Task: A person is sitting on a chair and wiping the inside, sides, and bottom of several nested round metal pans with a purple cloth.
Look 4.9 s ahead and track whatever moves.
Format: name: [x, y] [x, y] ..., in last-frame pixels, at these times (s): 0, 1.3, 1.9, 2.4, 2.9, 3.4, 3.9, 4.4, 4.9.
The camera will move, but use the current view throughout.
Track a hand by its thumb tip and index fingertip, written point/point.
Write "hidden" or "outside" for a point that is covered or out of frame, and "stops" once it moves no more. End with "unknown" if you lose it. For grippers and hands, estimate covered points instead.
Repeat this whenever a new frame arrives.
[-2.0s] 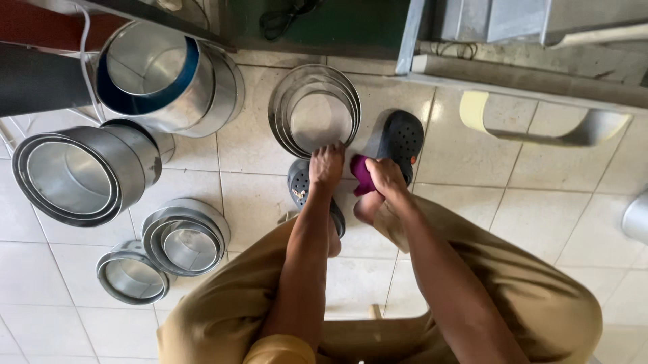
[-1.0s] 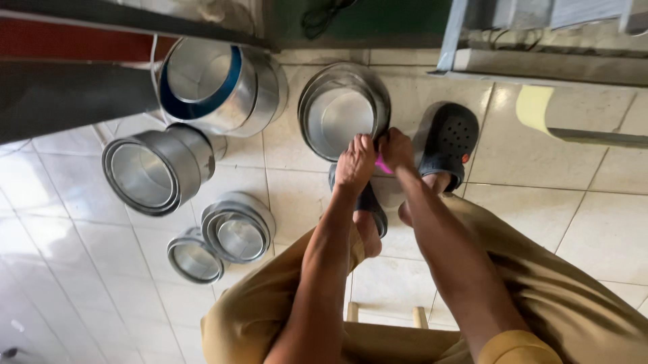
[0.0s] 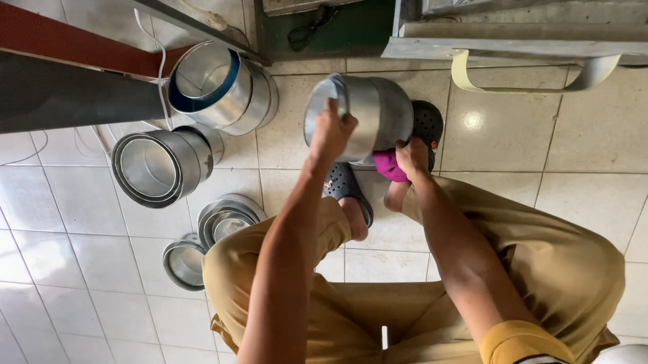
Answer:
purple cloth: [389, 165] [496, 196] [508, 292] [599, 348] outside [523, 359] outside outside outside
large round metal pan: [385, 118] [425, 156] [480, 334] outside outside outside hidden hidden hidden
stack of nested round metal pans: [340, 118] [325, 114] [330, 145] [345, 261] hidden hidden hidden hidden hidden
left hand: [359, 119]/[344, 105] [367, 116]/[350, 124] outside/[486, 331] [425, 336]/[424, 324] outside/[400, 340] outside/[356, 360] outside unknown
right hand: [398, 146]/[398, 152] [514, 168]/[537, 186] [554, 274]/[560, 301] outside/[442, 363] outside/[444, 352] outside/[499, 338] outside unknown

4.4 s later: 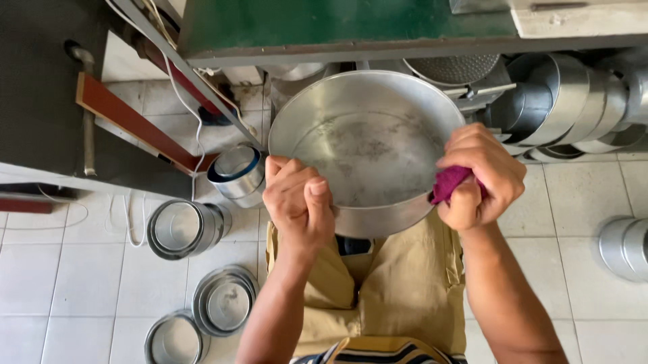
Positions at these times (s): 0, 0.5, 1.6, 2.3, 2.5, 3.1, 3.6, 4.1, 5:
purple cloth: [451, 185] [418, 200] [452, 192] [397, 220] [456, 194] [437, 207] [418, 213] [410, 225] [429, 231]
large round metal pan: [368, 154] [368, 150] [376, 139] [380, 128] [376, 151] [380, 151] [378, 141] [378, 146] [396, 148]
left hand: [317, 186]/[327, 221] [344, 176]/[343, 224] [357, 153]/[360, 208] [334, 191]/[350, 229] [302, 190]/[326, 230] [364, 193]/[347, 211] [381, 198]/[362, 228] [393, 205]/[373, 238] [364, 202]/[362, 239]
right hand: [455, 178]/[435, 175] [427, 202]/[417, 191] [376, 228]/[365, 201] [396, 229]/[402, 211] [463, 193]/[449, 185] [447, 202]/[426, 198] [428, 214]/[423, 214] [415, 230]/[407, 223] [445, 247]/[435, 224]

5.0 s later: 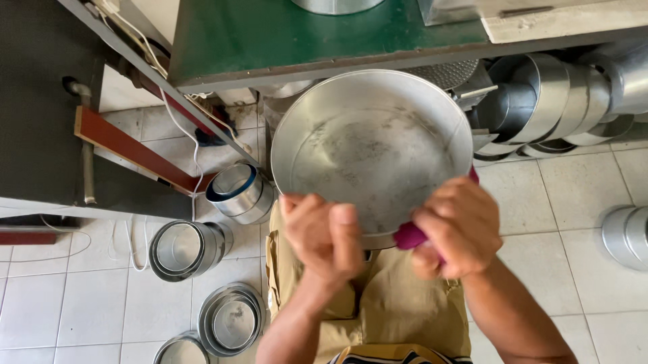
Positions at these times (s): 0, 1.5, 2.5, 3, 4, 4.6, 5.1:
purple cloth: [411, 236] [372, 212] [345, 209] [355, 209] [382, 208] [347, 236] [342, 246]
large round metal pan: [372, 159] [396, 224] [387, 205] [402, 235] [363, 210] [394, 225] [376, 208]
left hand: [344, 213]/[346, 248] [360, 277]/[319, 226] [356, 256]/[316, 211] [339, 256]/[327, 212] [301, 228]/[293, 186] [333, 229]/[330, 194] [313, 233]/[301, 195]
right hand: [425, 250]/[417, 229] [387, 255]/[360, 238] [344, 249]/[326, 238] [356, 232]/[335, 205] [408, 231]/[402, 228] [349, 249]/[368, 252] [369, 280]/[373, 277]

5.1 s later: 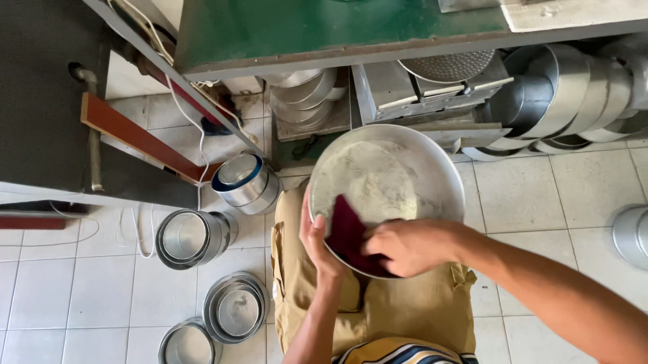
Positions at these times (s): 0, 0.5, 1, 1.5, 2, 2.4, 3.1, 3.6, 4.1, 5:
purple cloth: [350, 239] [368, 247] [349, 222] [370, 174] [360, 206] [390, 171] [356, 237] [353, 218] [363, 252] [355, 229]
large round metal pan: [387, 201] [378, 207] [373, 191] [405, 214] [410, 226] [377, 200] [389, 207] [417, 210] [390, 205] [401, 202]
left hand: [323, 225]/[311, 186] [306, 208]/[325, 187] [352, 250]/[338, 237] [349, 248]/[351, 222] [349, 241]/[361, 228] [321, 235]/[306, 231] [322, 224]/[318, 206] [351, 237]/[348, 210] [321, 213]/[317, 199] [336, 225]/[346, 207]
right hand: [378, 274]/[381, 271] [399, 313]/[388, 281] [374, 263]/[355, 255] [391, 215]/[357, 194] [375, 228]/[369, 233] [419, 205]/[397, 190] [377, 258]/[394, 264] [353, 228]/[344, 223] [401, 279]/[405, 294] [362, 246]/[377, 245]

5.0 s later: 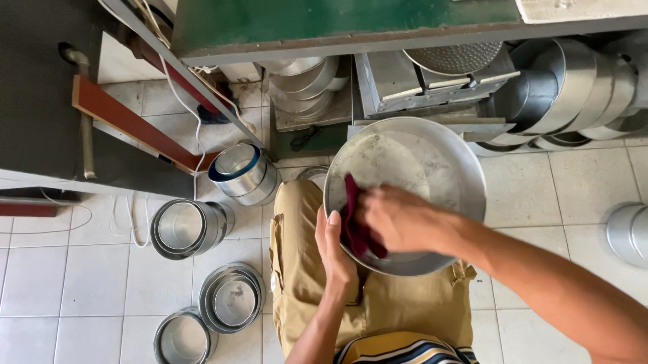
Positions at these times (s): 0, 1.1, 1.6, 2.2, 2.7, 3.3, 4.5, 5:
purple cloth: [356, 222] [348, 194] [411, 196] [401, 230] [345, 220] [359, 224] [350, 236] [356, 223]
large round metal pan: [405, 196] [407, 211] [383, 192] [382, 201] [393, 203] [398, 203] [382, 202] [375, 190]
left hand: [339, 218]/[349, 200] [347, 233]/[347, 212] [323, 224]/[316, 207] [324, 219]/[320, 196] [328, 229]/[341, 213] [337, 227]/[341, 210] [313, 201]/[319, 192] [333, 217]/[313, 193]
right hand: [364, 239]/[379, 239] [367, 203]/[370, 208] [413, 229]/[421, 227] [399, 228]/[405, 234] [362, 242]/[377, 245] [370, 259]/[370, 268] [384, 304]/[387, 282] [364, 269]/[383, 276]

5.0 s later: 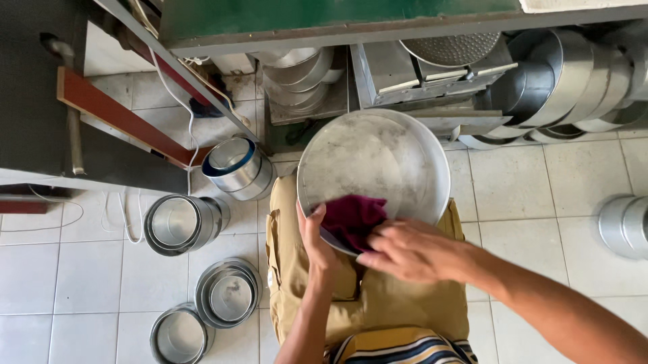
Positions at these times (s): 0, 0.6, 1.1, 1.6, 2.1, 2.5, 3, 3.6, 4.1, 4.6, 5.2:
purple cloth: [353, 218] [364, 226] [350, 184] [364, 236] [351, 205] [401, 203] [352, 183] [357, 179] [373, 231] [361, 233] [402, 203]
large round metal pan: [373, 185] [377, 193] [381, 194] [372, 194] [401, 217] [379, 193] [407, 201] [420, 203] [374, 190] [393, 201] [378, 187]
left hand: [330, 214]/[309, 188] [320, 204]/[321, 189] [322, 204]/[320, 188] [304, 215]/[306, 201] [340, 209]/[339, 193] [319, 206]/[313, 188] [344, 214]/[331, 192] [353, 211]/[347, 190] [303, 199]/[302, 182] [322, 203]/[330, 188] [315, 204]/[308, 189]
right hand: [362, 265]/[381, 271] [378, 242]/[396, 254] [373, 203]/[369, 204] [385, 251]/[399, 262] [365, 206]/[360, 207] [401, 230]/[399, 228] [356, 203]/[345, 190] [350, 193]/[344, 169] [393, 253]/[399, 254] [348, 237]/[358, 254] [401, 189]/[410, 188]

